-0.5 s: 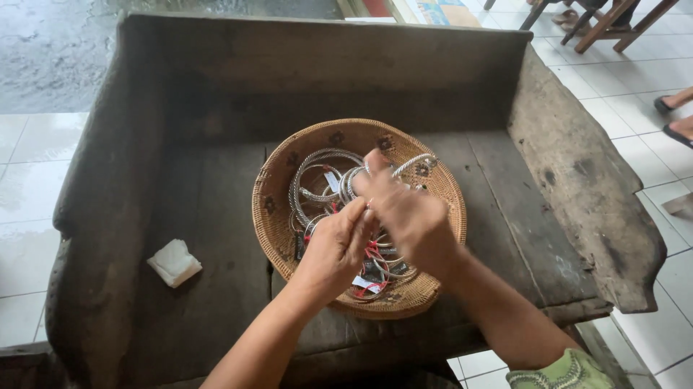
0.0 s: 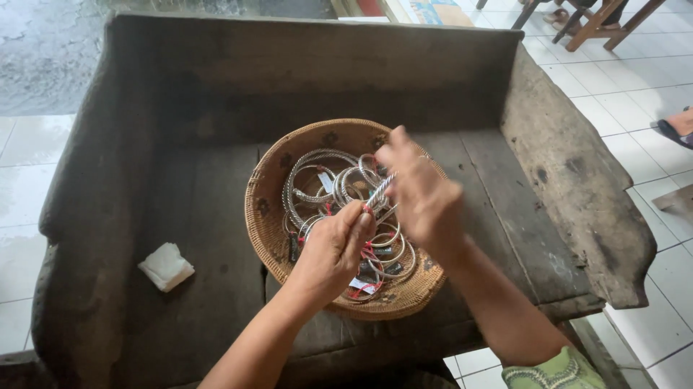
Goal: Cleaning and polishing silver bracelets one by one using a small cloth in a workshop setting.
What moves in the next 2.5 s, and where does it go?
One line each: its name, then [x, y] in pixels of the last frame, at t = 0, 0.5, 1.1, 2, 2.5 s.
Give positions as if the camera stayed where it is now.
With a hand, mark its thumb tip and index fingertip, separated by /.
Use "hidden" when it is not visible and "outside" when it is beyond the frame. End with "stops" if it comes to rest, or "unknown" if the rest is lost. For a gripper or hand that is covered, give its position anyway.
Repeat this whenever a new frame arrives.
twisted silver bracelet: [387, 190] [391, 191] [398, 181] [385, 187] [371, 175]
small purple polishing cloth: hidden hidden hidden [417, 169] [380, 201]
left hand: [368, 218]/[370, 235] [366, 218]/[370, 237] [367, 221]/[370, 237] [354, 215]/[367, 196] [366, 210]/[377, 195]
right hand: [398, 177]/[382, 152] [415, 164]/[395, 141] [377, 199]/[349, 180] [425, 156]/[417, 140] [392, 194]/[389, 177]

